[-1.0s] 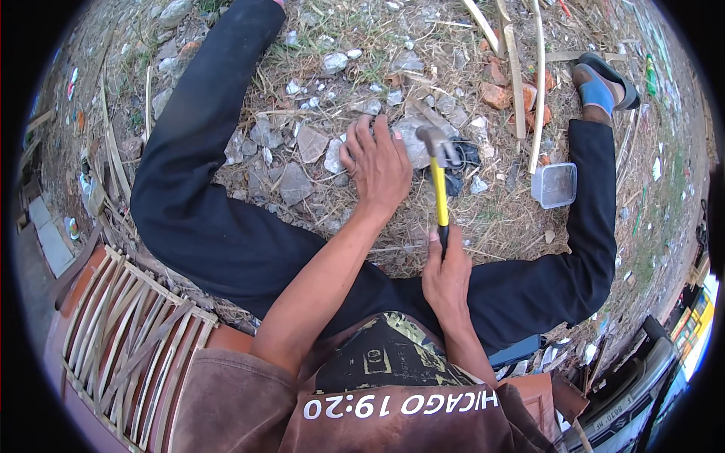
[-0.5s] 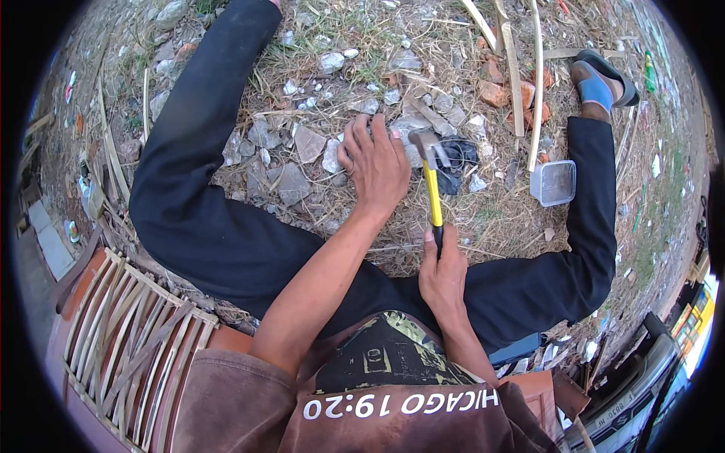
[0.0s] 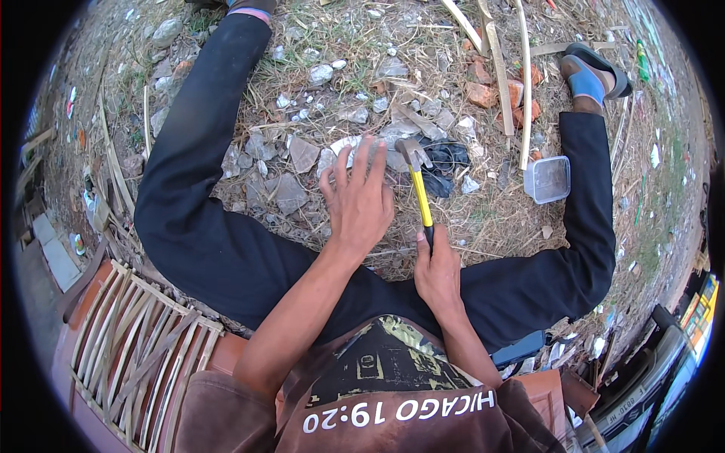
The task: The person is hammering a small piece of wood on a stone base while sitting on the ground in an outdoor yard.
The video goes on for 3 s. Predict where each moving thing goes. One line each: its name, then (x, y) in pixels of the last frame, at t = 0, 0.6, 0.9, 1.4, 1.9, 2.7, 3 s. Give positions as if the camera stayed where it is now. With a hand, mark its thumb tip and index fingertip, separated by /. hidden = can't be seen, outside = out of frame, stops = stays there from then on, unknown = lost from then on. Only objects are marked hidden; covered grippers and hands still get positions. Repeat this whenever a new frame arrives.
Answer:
yellow-handled claw hammer: (420, 194) (423, 193) (446, 182) (447, 182) (440, 181) (409, 87) (396, 102)
left hand: (379, 182)/(379, 145) (385, 182)/(384, 145) (389, 181)/(384, 145) (393, 182)/(394, 148) (395, 188)/(391, 150) (382, 200)/(383, 155) (380, 200)/(376, 151)
right hand: (421, 234)/(428, 237) (423, 234)/(428, 236) (436, 224)/(440, 228) (438, 224)/(441, 226) (430, 223)/(437, 224) (416, 139)/(417, 137) (403, 154)/(405, 149)

